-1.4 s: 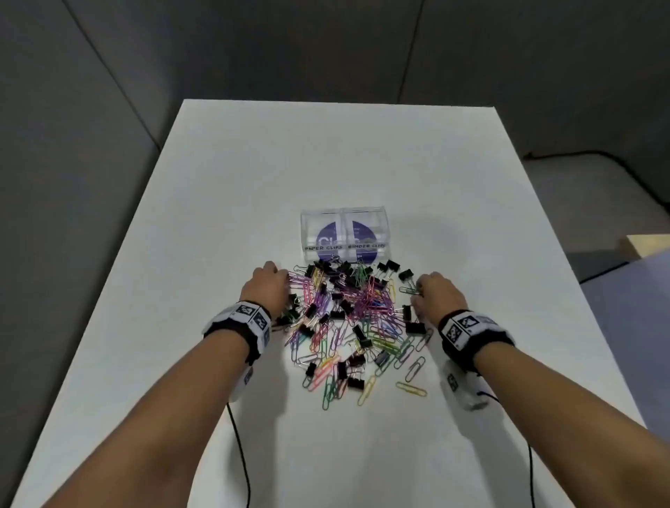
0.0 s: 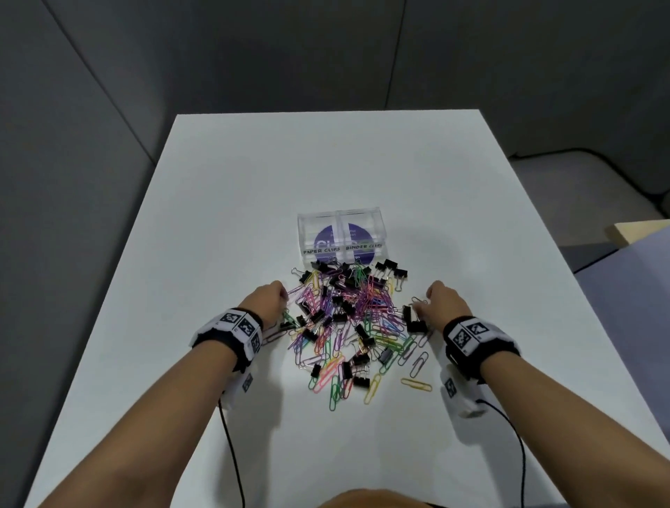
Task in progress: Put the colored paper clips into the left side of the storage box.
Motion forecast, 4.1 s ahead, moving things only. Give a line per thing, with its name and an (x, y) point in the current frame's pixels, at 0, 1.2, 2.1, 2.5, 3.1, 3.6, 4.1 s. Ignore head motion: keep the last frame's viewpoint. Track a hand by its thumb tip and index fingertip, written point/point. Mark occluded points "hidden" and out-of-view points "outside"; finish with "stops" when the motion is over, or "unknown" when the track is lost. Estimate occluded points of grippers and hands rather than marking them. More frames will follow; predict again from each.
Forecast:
bunch of pink and yellow paper clips: hidden hidden hidden hidden (307, 292) (306, 288) (302, 264)
left hand: (282, 295)/(283, 296) (299, 286)/(284, 302) (310, 283)/(301, 293) (313, 295)/(310, 303) (302, 284)/(309, 289) (297, 288)/(307, 290) (301, 256)/(302, 265)
right hand: (415, 302)/(430, 297) (424, 300)/(414, 300) (399, 299)/(405, 300) (413, 282)/(412, 279) (406, 286)/(411, 279) (386, 281)/(395, 288) (379, 259)/(382, 264)

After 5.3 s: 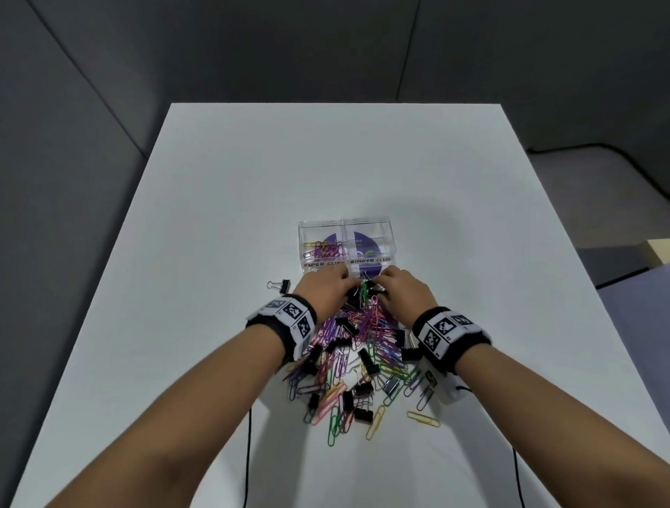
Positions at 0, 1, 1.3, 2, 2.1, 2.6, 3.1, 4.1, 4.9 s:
bunch of mixed-color paper clips: hidden hidden hidden (398, 292) (401, 287) (402, 288) (398, 303) (405, 297) (359, 221)
left hand: (346, 289)/(362, 274) (371, 301)/(370, 282) (365, 305)/(359, 290) (358, 280)/(366, 282) (356, 279)/(368, 278) (379, 316)/(363, 295) (374, 319)/(365, 294) (365, 285)/(370, 284) (309, 238)/(304, 245)
right hand: (378, 291)/(372, 278) (392, 303)/(396, 300) (399, 307)/(391, 303) (403, 294)/(401, 297) (409, 289)/(401, 290) (396, 291)/(407, 289) (398, 325)/(394, 304) (408, 306)/(405, 302) (350, 224)/(348, 212)

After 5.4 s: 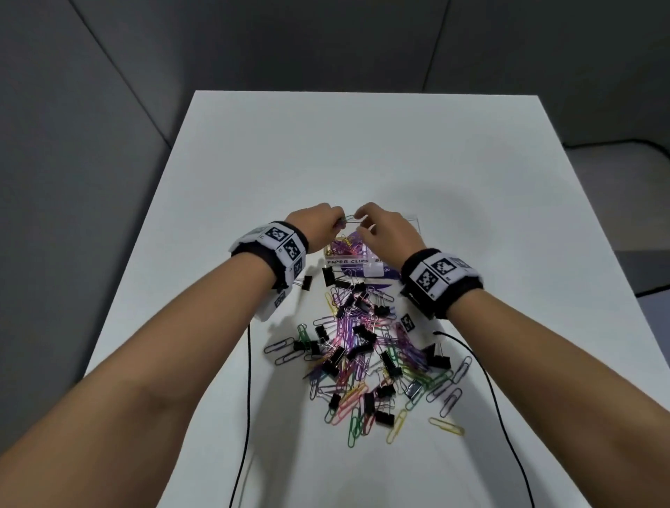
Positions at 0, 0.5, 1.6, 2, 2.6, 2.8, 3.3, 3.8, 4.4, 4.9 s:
left hand: (338, 221)/(338, 221) (370, 267)/(369, 266) (325, 287)/(335, 286) (329, 300)/(342, 288) (346, 286)/(347, 276) (335, 278)/(346, 272) (342, 307)/(339, 295) (334, 302)/(335, 299) (338, 311)/(338, 300) (337, 313)/(338, 305)
right hand: (359, 228)/(356, 215) (388, 292)/(385, 287) (398, 286)/(389, 283) (368, 308)/(363, 295) (387, 292)/(388, 288) (406, 294)/(408, 289) (380, 303)/(378, 297) (379, 291)/(380, 297) (380, 320)/(380, 315) (376, 316)/(377, 313)

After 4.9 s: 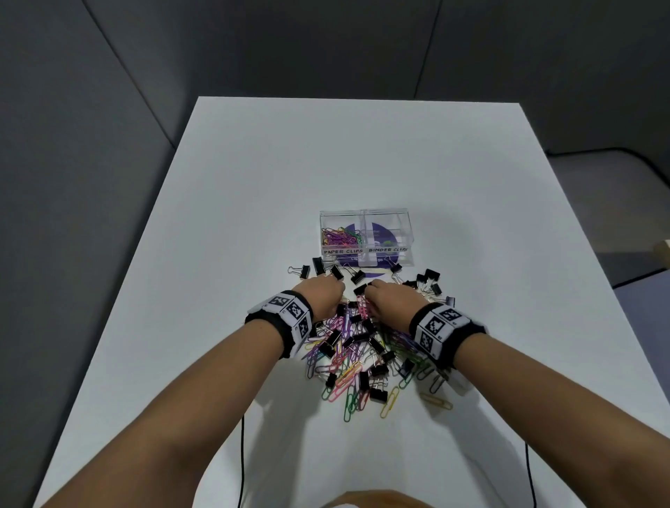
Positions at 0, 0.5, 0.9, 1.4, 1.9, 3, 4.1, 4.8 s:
left hand: (333, 299)/(335, 292) (322, 277)/(333, 276) (318, 287)/(317, 288) (333, 300)/(330, 286) (334, 296)/(334, 294) (280, 314)/(268, 317) (273, 316)/(280, 310) (284, 327)/(273, 328)
right hand: (370, 301)/(372, 299) (389, 282)/(378, 279) (387, 283)/(396, 282) (378, 296)/(375, 293) (370, 310)/(370, 306) (380, 300)/(383, 292) (355, 289)/(354, 300) (310, 294)/(317, 292)

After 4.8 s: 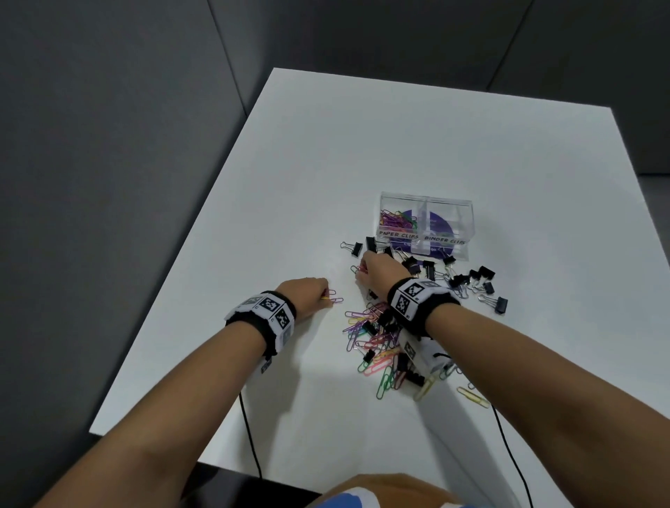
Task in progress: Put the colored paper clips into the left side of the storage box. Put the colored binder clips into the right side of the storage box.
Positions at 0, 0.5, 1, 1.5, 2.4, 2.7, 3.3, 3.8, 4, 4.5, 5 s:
bunch of pink and purple paper clips: (331, 296) (349, 253) (376, 209) (409, 217) (397, 218) stops
left hand: (331, 297)/(320, 297) (352, 253)/(340, 255) (371, 210)/(361, 208) (408, 218)/(410, 214) (369, 277)/(375, 268) (369, 285)/(367, 284) (357, 279)/(360, 273) (360, 268)/(360, 273) (371, 251)/(376, 254) (390, 262)/(381, 258) (383, 261)/(385, 253)
right hand: (360, 270)/(366, 270) (390, 246)/(396, 249) (394, 200)/(397, 200) (429, 252)/(426, 258) (428, 292)/(430, 294) (462, 273)/(458, 281) (442, 285)/(446, 284) (433, 279)/(437, 286) (464, 257)/(459, 252) (442, 278)/(454, 279) (452, 274)/(451, 271)

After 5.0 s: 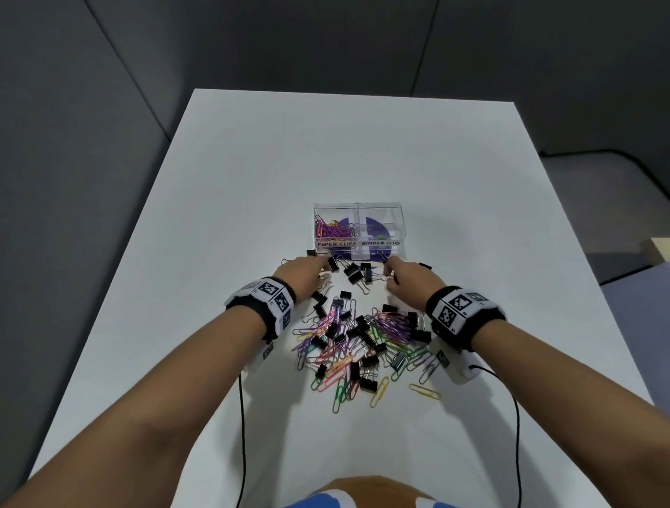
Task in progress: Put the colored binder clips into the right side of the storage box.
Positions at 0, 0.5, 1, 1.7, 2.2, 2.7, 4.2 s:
small bunch of colored paper clips: hidden hidden hidden hidden hidden (308, 286) (325, 309)
left hand: (324, 273)/(327, 264) (338, 293)/(338, 293) (332, 287)/(328, 278) (359, 299)/(353, 295) (324, 286)/(324, 293) (292, 297)/(298, 297) (320, 307)/(315, 302)
right hand: (390, 276)/(390, 273) (392, 311)/(396, 303) (383, 303)/(391, 295) (388, 301)/(390, 291) (385, 303)/(383, 287) (373, 291)/(380, 290) (387, 298)/(393, 300)

